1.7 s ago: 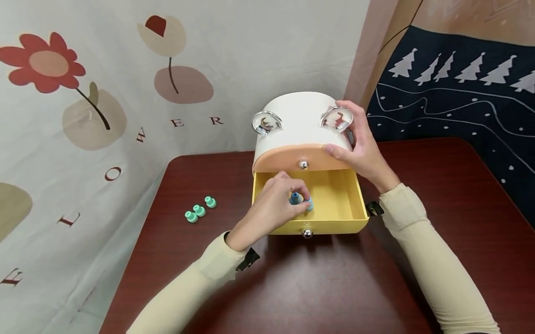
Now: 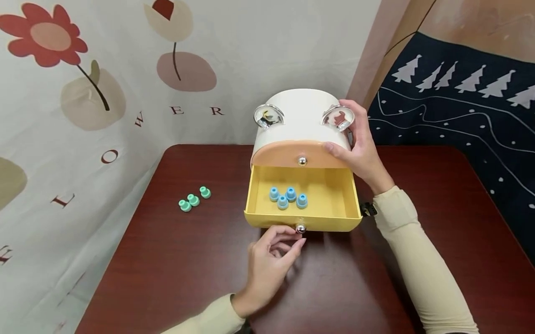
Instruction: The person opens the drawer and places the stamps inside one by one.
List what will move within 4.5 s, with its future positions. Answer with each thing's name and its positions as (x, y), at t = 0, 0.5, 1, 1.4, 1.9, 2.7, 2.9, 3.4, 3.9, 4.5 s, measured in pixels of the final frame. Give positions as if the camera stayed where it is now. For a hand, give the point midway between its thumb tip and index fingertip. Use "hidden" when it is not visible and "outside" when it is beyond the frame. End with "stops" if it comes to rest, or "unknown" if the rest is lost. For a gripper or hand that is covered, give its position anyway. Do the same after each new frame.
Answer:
yellow drawer: (303, 200) (304, 199) (305, 190) (303, 184) (301, 177) stops
pale green drawer: hidden hidden hidden hidden (307, 192) (302, 191) (301, 191) (301, 192) (301, 201) (300, 209)
left hand: (293, 240) (294, 229) (297, 209) (296, 196) (295, 183) (294, 195) (294, 194) (294, 197) (294, 217) (294, 236)
right hand: (327, 123) (327, 123) (319, 133) (318, 142) (315, 153) stops

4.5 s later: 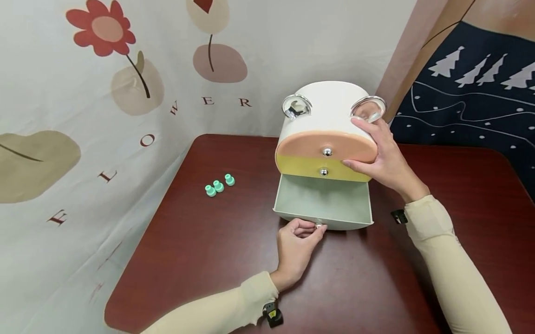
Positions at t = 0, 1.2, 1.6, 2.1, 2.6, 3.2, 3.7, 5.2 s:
left hand: (315, 228) (311, 240) (296, 228) (275, 200) (246, 183) (232, 177) (222, 179) (225, 179)

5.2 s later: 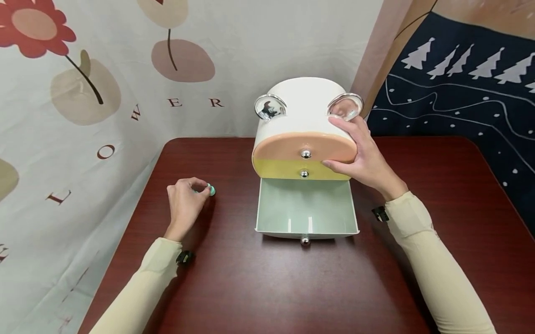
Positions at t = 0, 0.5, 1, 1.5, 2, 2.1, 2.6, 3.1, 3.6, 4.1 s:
green stamp: (211, 190) (221, 188) (234, 189) (259, 193) (285, 197) (287, 197) (294, 199) stops
left hand: (200, 187) (209, 186) (224, 188) (249, 192) (276, 195) (279, 195) (287, 197) (290, 199) (291, 199) (279, 190)

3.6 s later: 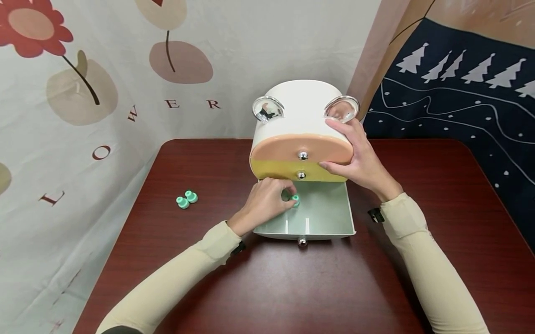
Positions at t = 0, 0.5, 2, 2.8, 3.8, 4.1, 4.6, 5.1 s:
green stamp: (191, 197) (191, 197) (191, 197) (191, 197) (196, 198) (196, 198) (198, 199) (208, 194)
left hand: (288, 200) (276, 191) (201, 186) (183, 194) (184, 198) (184, 199) (186, 198) (195, 195)

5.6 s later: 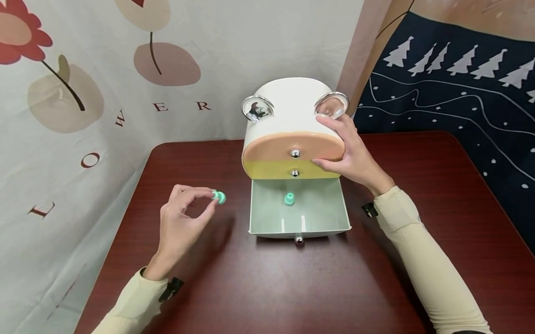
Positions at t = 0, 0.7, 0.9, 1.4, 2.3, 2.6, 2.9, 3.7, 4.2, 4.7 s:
green stamp: (219, 197) (266, 205) (272, 208) (287, 213) (291, 210) stops
left hand: (208, 198) (258, 207) (264, 208) (277, 214) (284, 212) (276, 209) (263, 207) (203, 188) (165, 192) (168, 203)

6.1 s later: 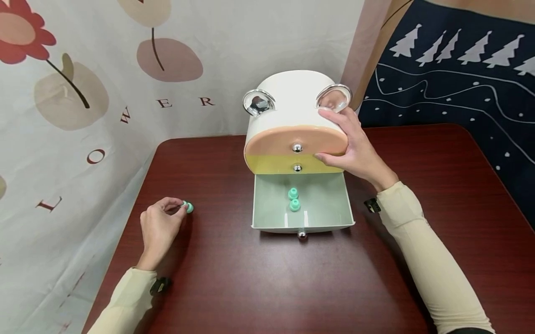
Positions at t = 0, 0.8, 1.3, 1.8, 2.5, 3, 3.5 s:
green stamp: (188, 207) (219, 198) (262, 193) (294, 191) (311, 196) stops
left hand: (176, 205) (206, 197) (251, 194) (285, 191) (303, 193) (303, 198) (300, 196)

